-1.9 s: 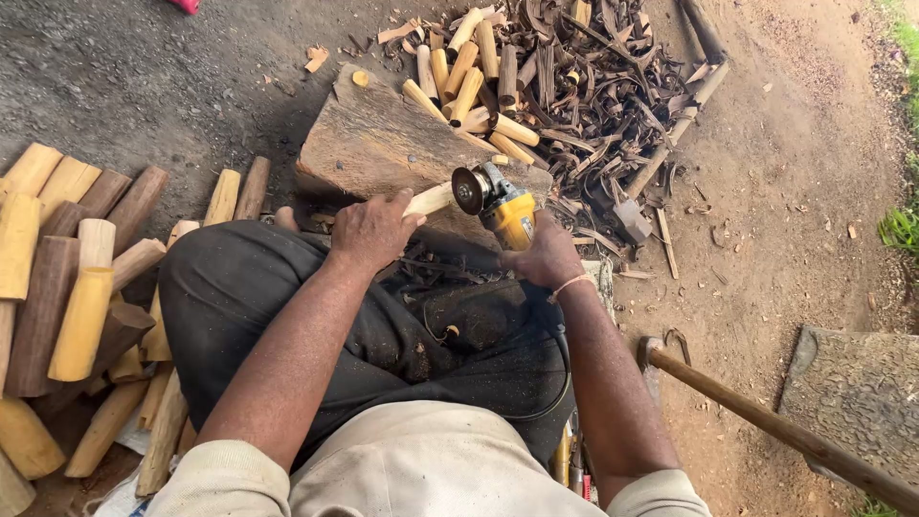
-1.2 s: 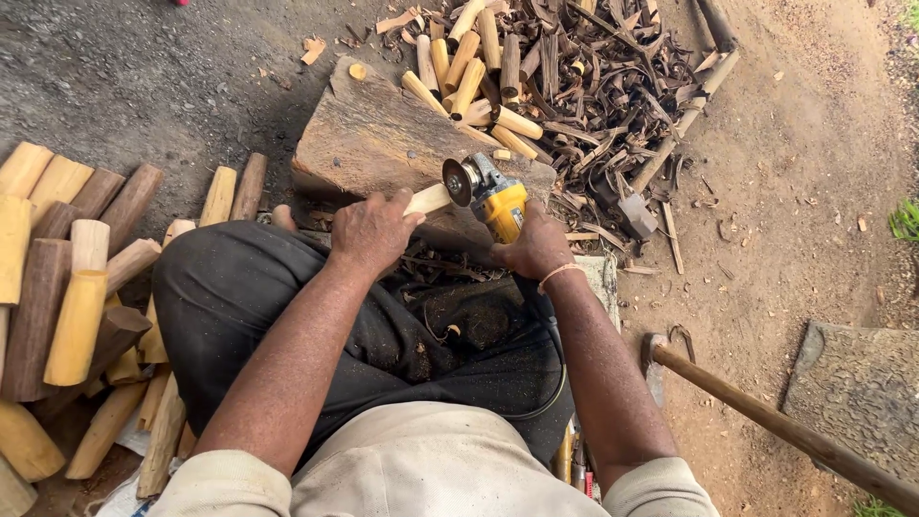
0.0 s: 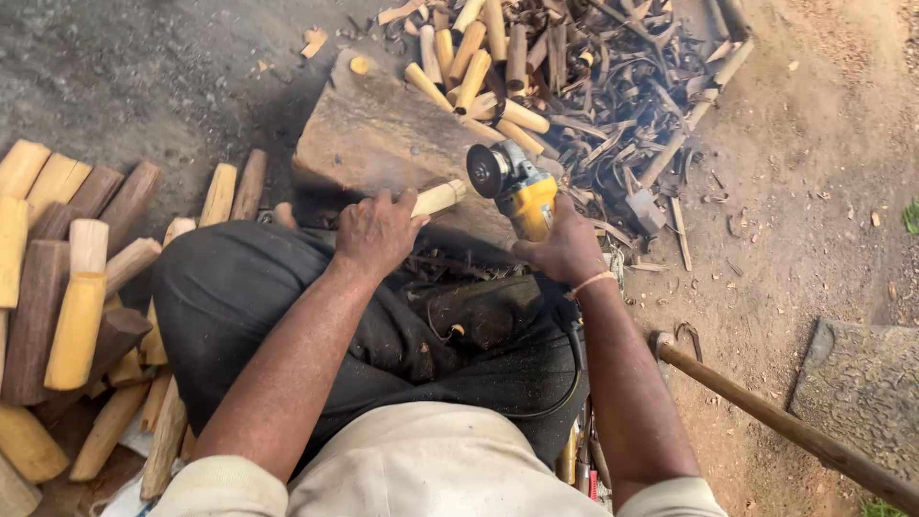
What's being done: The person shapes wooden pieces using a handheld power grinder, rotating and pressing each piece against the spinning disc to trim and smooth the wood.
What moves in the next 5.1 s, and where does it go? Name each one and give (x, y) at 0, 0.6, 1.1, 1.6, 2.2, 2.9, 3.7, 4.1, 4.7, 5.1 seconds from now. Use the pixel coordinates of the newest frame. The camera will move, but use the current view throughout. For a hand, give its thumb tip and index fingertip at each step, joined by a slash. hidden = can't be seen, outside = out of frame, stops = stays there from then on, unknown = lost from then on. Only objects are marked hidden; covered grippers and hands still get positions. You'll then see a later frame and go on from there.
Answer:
yellow angle grinder: (531, 205) (512, 223) (573, 207) (535, 229) (519, 229) (513, 227) (521, 232) (512, 227) (544, 198) (526, 237)
pale wooden handle piece: (429, 201) (425, 201) (445, 227) (434, 207) (432, 209) (432, 209) (427, 212) stops
left hand: (422, 221)/(404, 200) (397, 209)/(402, 191) (420, 236)/(417, 226) (432, 227)/(410, 203) (432, 228)/(408, 214) (431, 229)/(407, 214) (423, 223)/(398, 224) (424, 227)/(398, 231) (426, 229)/(396, 225) (419, 215)/(394, 230)
right hand: (519, 251)/(552, 219) (505, 266)/(540, 222) (543, 245)/(571, 218) (524, 274)/(551, 238) (514, 270)/(544, 227) (510, 270)/(542, 224) (515, 274)/(542, 237) (509, 271)/(539, 232) (532, 243)/(568, 207) (518, 280)/(541, 244)

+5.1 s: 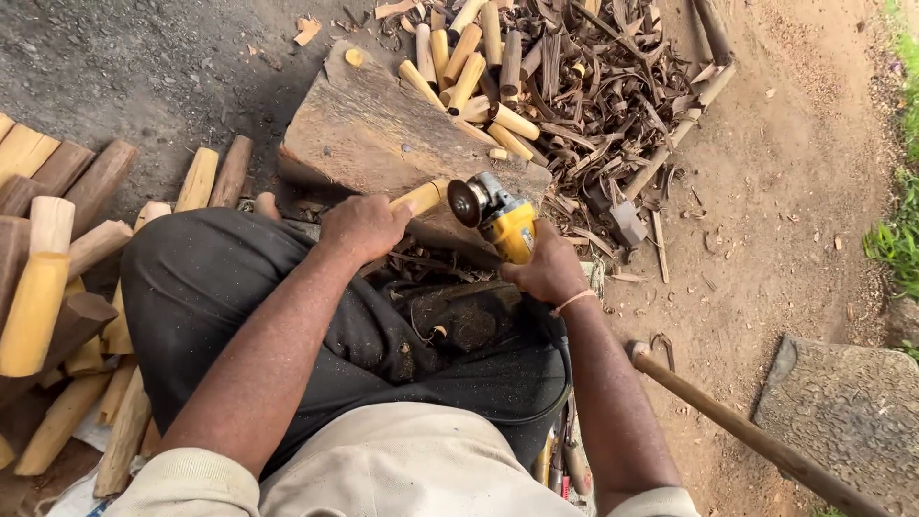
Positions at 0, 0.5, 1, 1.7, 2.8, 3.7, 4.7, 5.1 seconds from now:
yellow angle grinder: (514, 233) (524, 230) (562, 297) (569, 292) (584, 291) (594, 267) (578, 294) (579, 321)
pale wooden handle piece: (412, 203) (413, 197) (447, 144) (453, 125) (507, 98) (489, 128) stops
pale wooden handle piece: hidden hidden hidden hidden hidden outside outside (334, 141)
left hand: (409, 204)/(383, 218) (409, 204)/(380, 220) (439, 145)/(432, 136) (458, 134)/(449, 121) (509, 90)/(527, 61) outside outside (308, 112)/(377, 135)
right hand: (504, 274)/(529, 240) (508, 272)/(530, 245) (551, 303)/(546, 282) (574, 297)/(546, 279) (590, 300)/(558, 272) (590, 256)/(575, 241) (585, 285)/(562, 266) (585, 326)/(554, 304)

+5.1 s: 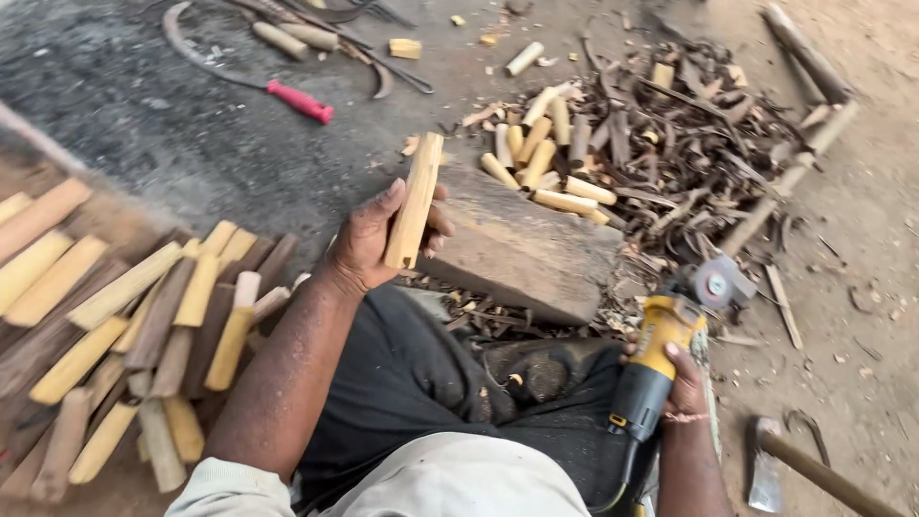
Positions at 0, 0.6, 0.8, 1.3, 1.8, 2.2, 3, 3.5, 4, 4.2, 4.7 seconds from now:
yellow angle grinder: (663, 345) (647, 317) (645, 312) (580, 251) (567, 254) (559, 253) (556, 253) (555, 252) (556, 257) stops
pale wooden handle piece: (414, 201) (478, 227) (476, 246) stops
left hand: (396, 185)/(441, 195) (483, 235)/(463, 201) (467, 267)/(453, 249) (478, 261)/(456, 242) (480, 263)/(459, 244) (479, 259)/(465, 245) (478, 263)/(467, 240) (478, 262)/(468, 243) (479, 263)/(466, 250) (483, 259)/(465, 243) (471, 248)/(462, 247)
right hand: (668, 347)/(636, 332) (652, 317)/(625, 305) (641, 316)/(624, 304) (570, 285)/(588, 255) (562, 287)/(582, 258) (555, 286)/(575, 262) (554, 287)/(578, 256) (551, 288)/(579, 254) (554, 291)/(579, 257) (558, 290)/(582, 262) (559, 290)/(580, 266)

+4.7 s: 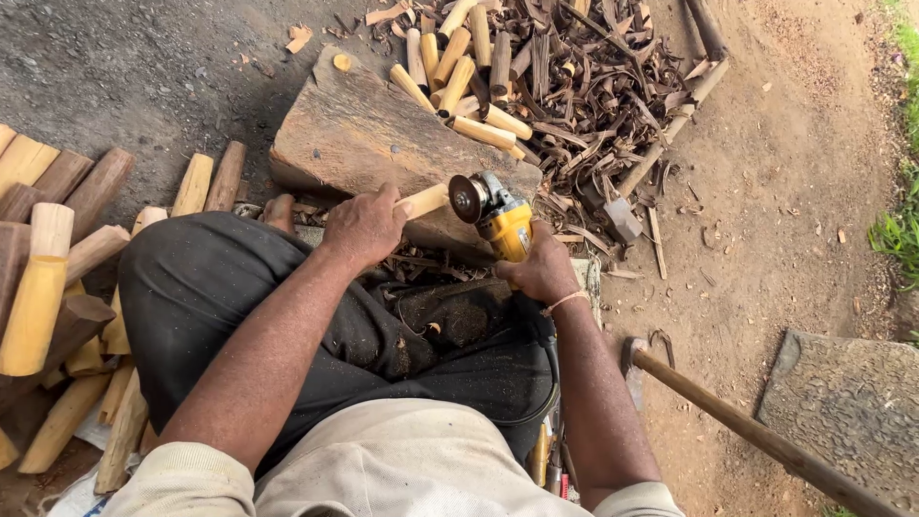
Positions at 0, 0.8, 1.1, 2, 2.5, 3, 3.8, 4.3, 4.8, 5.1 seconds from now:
yellow angle grinder: (508, 231) (498, 223) (498, 224) (511, 230) (501, 228) (495, 226) (493, 222) (562, 283) (570, 318) (569, 315)
pale wooden handle piece: (418, 204) (418, 204) (420, 205) (415, 208) (408, 202) (409, 204) (410, 204) (417, 193) (489, 128) (534, 70)
left hand: (403, 207)/(390, 201) (407, 211)/(395, 203) (407, 214)/(396, 206) (400, 215)/(386, 217) (401, 212)/(379, 206) (403, 218)/(382, 200) (404, 217)/(383, 206) (410, 199)/(388, 195) (487, 128)/(465, 128) (543, 11)/(513, 0)
right hand: (502, 269)/(526, 242) (489, 264)/(519, 234) (489, 266)/(522, 230) (502, 268)/(529, 242) (494, 269)/(523, 234) (487, 267)/(520, 228) (486, 262)/(516, 223) (555, 289)/(546, 266) (585, 326)/(552, 293) (585, 323)/(547, 289)

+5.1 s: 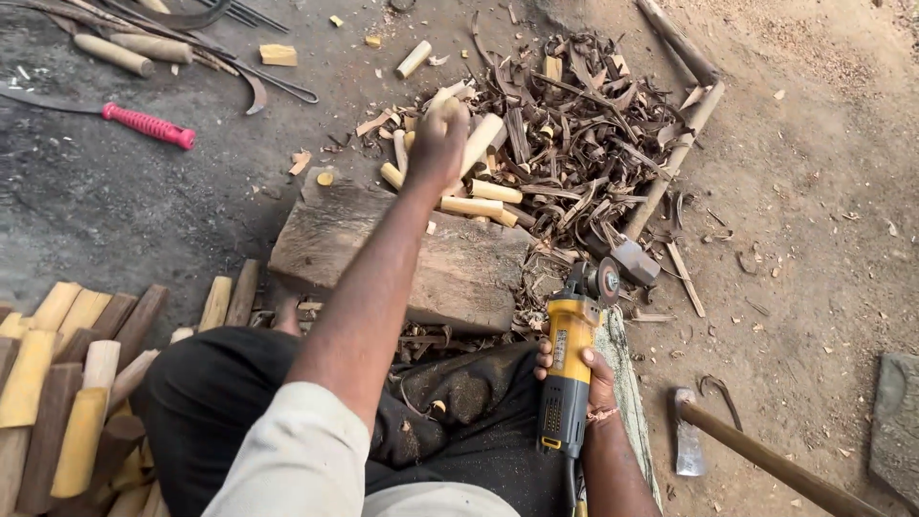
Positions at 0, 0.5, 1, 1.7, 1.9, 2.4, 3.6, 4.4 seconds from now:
yellow angle grinder: (572, 349) (591, 363) (589, 347) (595, 308) (594, 315) (567, 361) (492, 274) (489, 279)
pale wooden handle piece: (478, 144) (421, 154) stops
yellow wooden handle piece: hidden outside outside outside outside (270, 214) (409, 275) (413, 274)
left hand: (463, 101)/(445, 98) (268, 388)/(235, 347) (173, 491)/(130, 466) outside outside (263, 224)/(307, 205) (390, 290)/(387, 262) (392, 292)/(389, 268)
right hand: (585, 354)/(548, 328) (614, 349)/(578, 327) (609, 352)/(576, 321) (583, 324)/(560, 303) (572, 320)/(551, 300) (575, 364)/(546, 345) (487, 311)/(512, 277) (484, 316)/(512, 273)

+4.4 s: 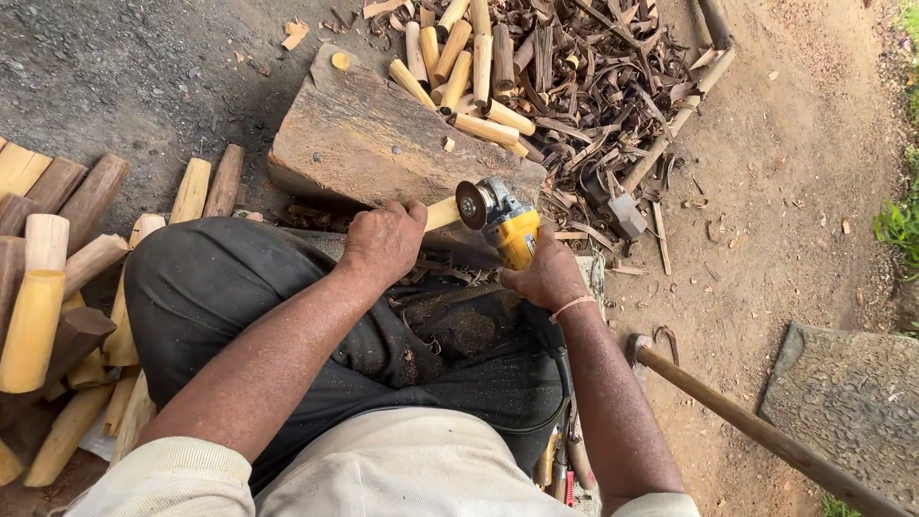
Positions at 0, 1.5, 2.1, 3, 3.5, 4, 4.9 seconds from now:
left hand: (403, 229)/(403, 200) (430, 231)/(409, 216) (430, 235)/(407, 219) (425, 236)/(414, 200) (427, 237)/(414, 202) (429, 238)/(411, 204) (426, 229)/(407, 215)

